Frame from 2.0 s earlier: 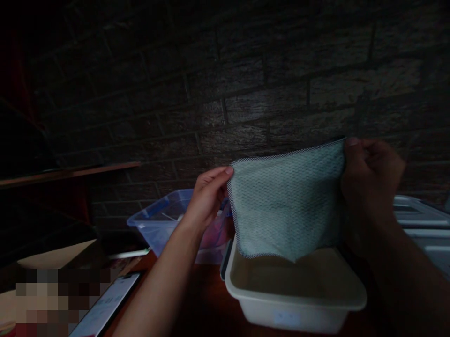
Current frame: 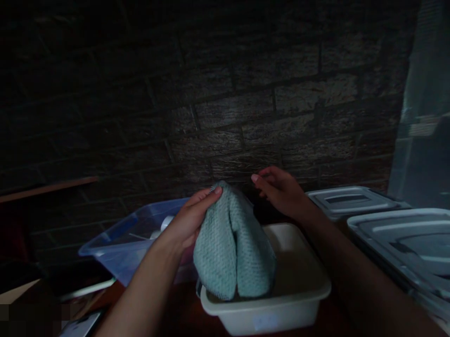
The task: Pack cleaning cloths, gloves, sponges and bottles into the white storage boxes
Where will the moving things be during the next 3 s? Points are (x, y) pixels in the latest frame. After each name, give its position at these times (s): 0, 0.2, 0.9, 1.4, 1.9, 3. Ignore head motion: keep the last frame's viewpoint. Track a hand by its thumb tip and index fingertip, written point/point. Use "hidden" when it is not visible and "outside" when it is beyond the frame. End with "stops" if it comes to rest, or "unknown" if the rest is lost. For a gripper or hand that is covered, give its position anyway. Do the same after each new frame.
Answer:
light green cleaning cloth: (233, 245) (228, 226) (245, 204) (246, 196) (249, 211) (257, 262)
left hand: (223, 193)/(228, 193) (198, 178)/(207, 178) (196, 176)/(203, 177) (211, 196)/(205, 179) (208, 202)/(210, 200) (225, 255)/(229, 261)
right hand: (253, 177)/(257, 180) (253, 183)/(251, 206) (274, 163)/(276, 160) (277, 173)/(278, 161) (292, 192)/(292, 193) (291, 237)/(283, 240)

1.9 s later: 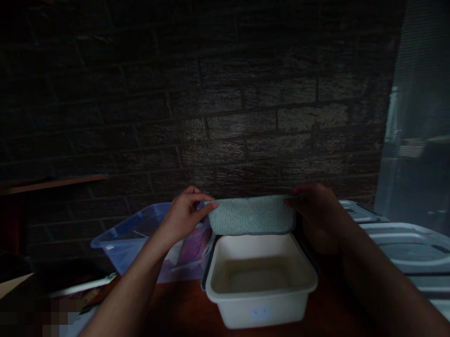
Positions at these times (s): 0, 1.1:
light green cleaning cloth: (252, 215) (256, 261)
left hand: (217, 205)/(218, 204) (229, 253)/(232, 258)
right hand: (289, 201)/(289, 202) (286, 240)/(279, 243)

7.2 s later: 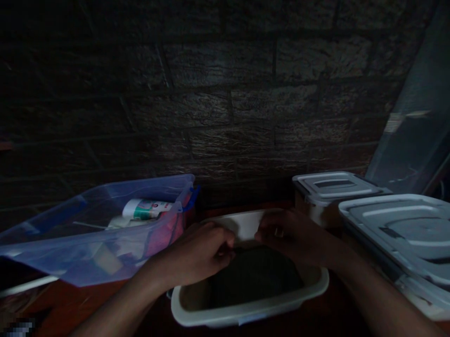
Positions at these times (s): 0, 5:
left hand: (230, 254)/(232, 257) (115, 225)/(114, 225)
right hand: (260, 237)/(267, 245) (228, 189)/(236, 203)

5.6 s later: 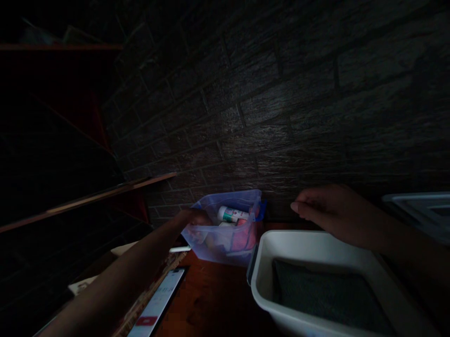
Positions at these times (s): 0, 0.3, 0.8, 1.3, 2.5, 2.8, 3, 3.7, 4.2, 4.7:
yellow and green sponge: (201, 236) (199, 212) (300, 199) (296, 204) (305, 217) (303, 216) (302, 218) (295, 212) (295, 204) (292, 204)
left hand: (217, 221)/(214, 220) (207, 207)/(209, 204) (294, 196)/(289, 183) (293, 204)/(289, 193) (300, 214)/(304, 214) (298, 210)/(303, 215) (292, 205)/(302, 212) (286, 201)/(289, 202) (288, 204)/(293, 195) (289, 206)/(293, 199)
right hand: (295, 208)/(304, 222) (295, 210)/(301, 224) (307, 174)/(306, 169) (295, 187)/(300, 196) (300, 204)/(301, 203) (295, 208)/(298, 206) (294, 205)/(298, 209) (292, 206)/(297, 206) (290, 208)/(289, 197) (296, 205)/(288, 197)

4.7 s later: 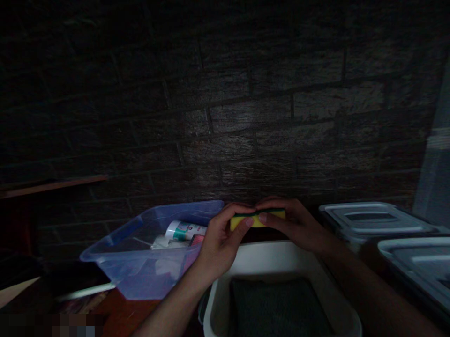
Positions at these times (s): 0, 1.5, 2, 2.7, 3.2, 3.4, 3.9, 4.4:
yellow and green sponge: (257, 219) (257, 213) (259, 208) (262, 218) (255, 212) (256, 213) (257, 212) (257, 217)
left hand: (253, 220)/(258, 213) (248, 213)/(245, 199) (246, 214)/(243, 192) (250, 220)/(242, 193) (246, 210)/(243, 201) (244, 208)/(246, 199) (256, 220)/(246, 201) (250, 214)/(246, 207)
right hand: (260, 220)/(252, 211) (259, 220)/(257, 204) (264, 209)/(256, 199) (262, 210)/(260, 194) (257, 229)/(258, 187) (262, 213)/(259, 197) (261, 230)/(261, 193) (263, 211)/(261, 205)

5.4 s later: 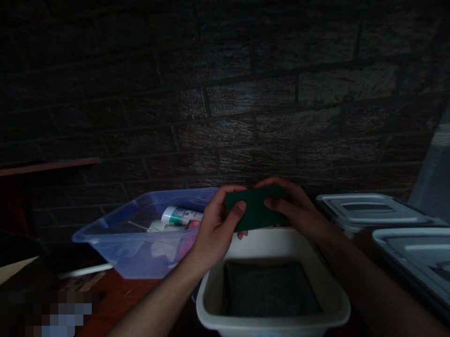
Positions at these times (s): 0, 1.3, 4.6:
yellow and green sponge: (255, 207) (257, 205) (261, 272)
right hand: (263, 201)/(258, 192) (263, 192)/(257, 190) (279, 290)/(276, 270)

